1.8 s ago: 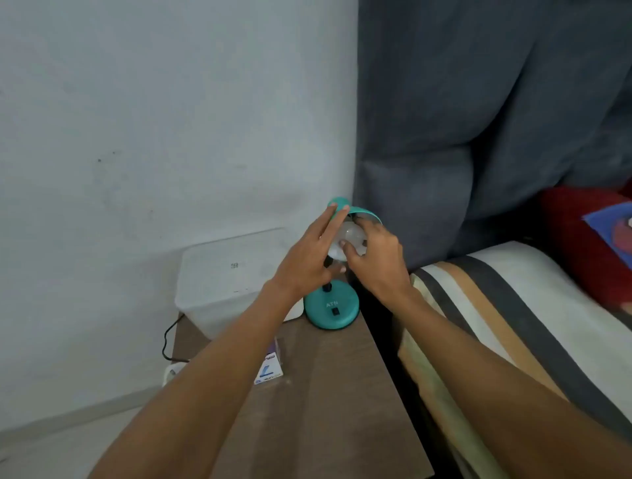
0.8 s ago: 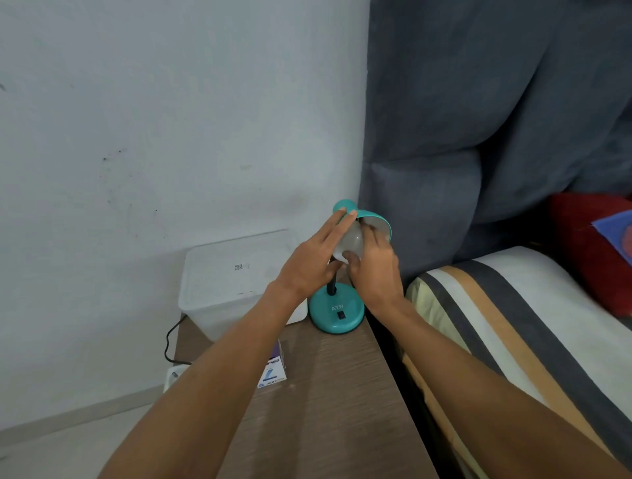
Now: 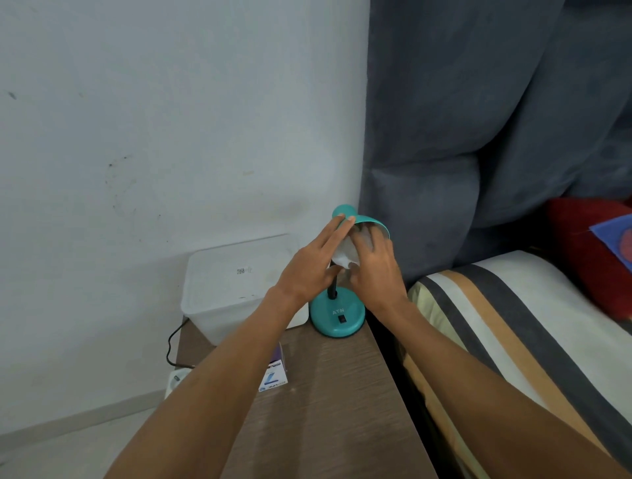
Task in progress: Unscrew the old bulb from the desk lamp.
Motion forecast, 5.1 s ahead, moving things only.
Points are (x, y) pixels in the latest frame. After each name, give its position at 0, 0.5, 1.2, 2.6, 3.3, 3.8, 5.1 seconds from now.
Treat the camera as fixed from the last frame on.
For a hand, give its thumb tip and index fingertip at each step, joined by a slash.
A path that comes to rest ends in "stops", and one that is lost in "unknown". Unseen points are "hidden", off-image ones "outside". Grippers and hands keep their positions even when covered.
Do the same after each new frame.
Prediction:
white light bulb: (357, 242) (354, 243) (355, 244) (359, 242) (358, 243) (364, 247) (309, 362)
purple and white bulb box: (275, 370) (275, 370) (275, 370) (275, 370) (275, 370) (275, 370) (265, 360)
left hand: (339, 267)/(351, 219) (340, 267)/(352, 219) (340, 267)/(351, 220) (339, 267)/(349, 218) (339, 266)/(352, 216) (336, 265)/(351, 217) (281, 372)/(251, 335)
right hand: (350, 267)/(353, 226) (351, 265)/(358, 229) (351, 265)/(360, 229) (353, 263)/(351, 230) (353, 256)/(358, 225) (355, 266)/(369, 231) (311, 370)/(321, 341)

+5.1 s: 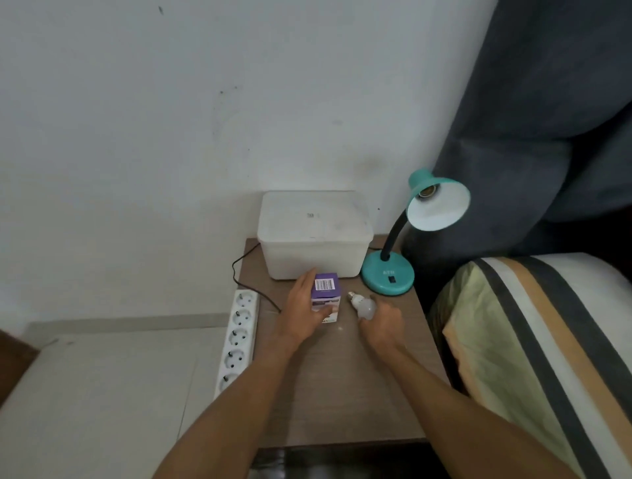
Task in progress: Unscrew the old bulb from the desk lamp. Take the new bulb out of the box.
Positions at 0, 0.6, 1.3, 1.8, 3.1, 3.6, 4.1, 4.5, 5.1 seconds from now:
white light bulb: hidden hidden hidden hidden hidden (319, 286) (322, 259) (352, 286) (354, 300)
right hand: (361, 315)/(373, 293) (327, 292)/(323, 281) (326, 288)/(322, 279) (334, 251)/(334, 257) (325, 292)/(313, 291) (321, 288)/(313, 279) (322, 236)/(322, 232) (335, 254)/(339, 270) (338, 276)/(334, 270)

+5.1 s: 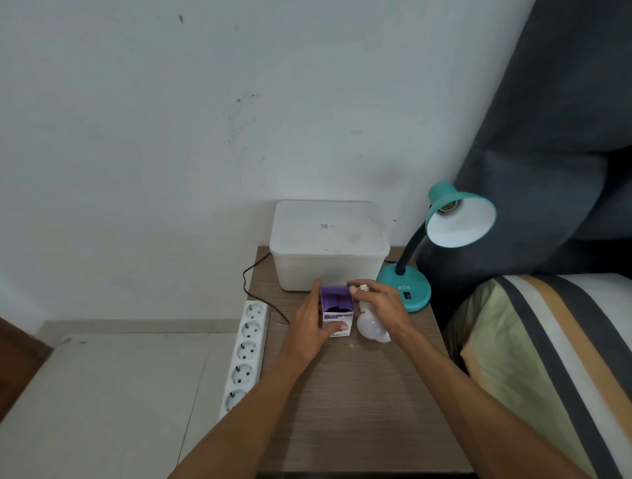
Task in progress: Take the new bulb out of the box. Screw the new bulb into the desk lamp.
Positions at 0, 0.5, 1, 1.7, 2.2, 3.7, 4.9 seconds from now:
white light bulb: (368, 318) (368, 320) (365, 323) (387, 302) (431, 276) (459, 224) (461, 219)
purple and white bulb box: (337, 310) (338, 312) (338, 312) (337, 294) (362, 303) stops
left hand: (348, 325)/(318, 276) (343, 321)/(332, 283) (341, 322)/(337, 287) (337, 308)/(327, 274) (375, 304)/(356, 251) (439, 242)/(456, 194) (438, 242)/(454, 193)
right hand: (352, 291)/(348, 285) (343, 302)/(349, 294) (342, 306)/(355, 295) (385, 281)/(388, 274) (417, 288)/(437, 268) (454, 224)/(469, 210) (447, 237)/(461, 207)

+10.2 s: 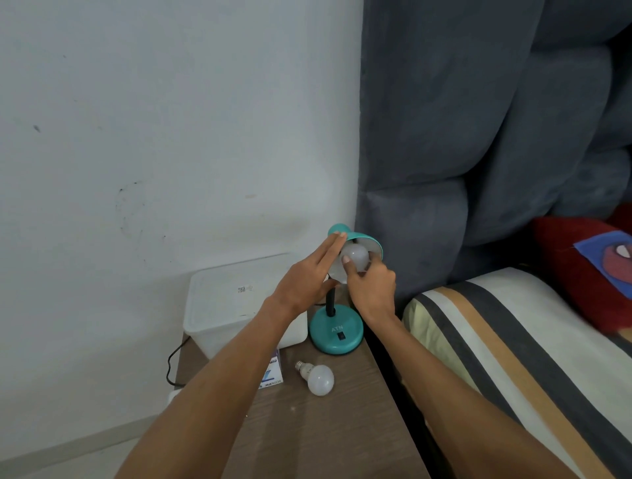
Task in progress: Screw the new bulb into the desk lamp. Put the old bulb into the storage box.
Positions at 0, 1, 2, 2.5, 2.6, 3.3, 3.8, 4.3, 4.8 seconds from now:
white storage box lid: (243, 290) (243, 290) (243, 291) (240, 285) (239, 283) (256, 399) outside outside outside
left hand: (341, 283)/(342, 237) (340, 274)/(323, 234) (224, 302)/(190, 285) (220, 297)/(187, 279) (218, 297)/(187, 277) (229, 429)/(176, 391) outside outside (230, 393)/(192, 367)
right hand: (346, 258)/(362, 256) (351, 238)/(354, 229) (270, 289)/(290, 266) (268, 282)/(289, 257) (268, 281)/(289, 255) (296, 396)/(320, 352) outside/(343, 441) outside/(346, 447) (308, 396)/(313, 365)

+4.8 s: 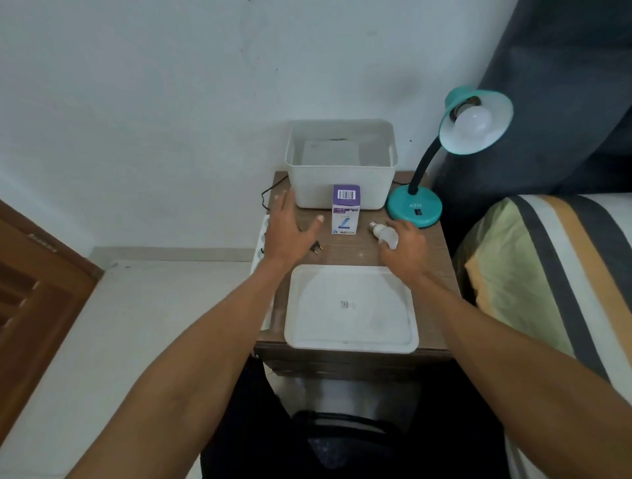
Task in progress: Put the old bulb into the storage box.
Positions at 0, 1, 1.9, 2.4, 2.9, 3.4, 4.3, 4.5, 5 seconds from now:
white light bulb: (385, 234) (383, 189) (342, 155) (343, 154) (349, 161) (349, 161) (349, 161) (349, 161) hidden
white storage box lid: (351, 307) (351, 307) (351, 307) (351, 307) (351, 307) (351, 307) (351, 305) (354, 292) (342, 166)
left hand: (320, 216)/(291, 190) (331, 161)/(303, 135) (331, 160)/(303, 132) (331, 160)/(302, 131) (330, 158)/(295, 135) (327, 235)/(302, 220) (332, 306)/(300, 281) (334, 293)/(303, 267) (322, 172)/(289, 150)
right hand: (381, 243)/(390, 221) (373, 184)/(375, 174) (335, 162)/(337, 154) (333, 159)/(340, 155) (345, 144)/(349, 140) (378, 203)/(379, 198) (378, 310)/(394, 289) (383, 296)/(398, 275) (376, 170)/(391, 150)

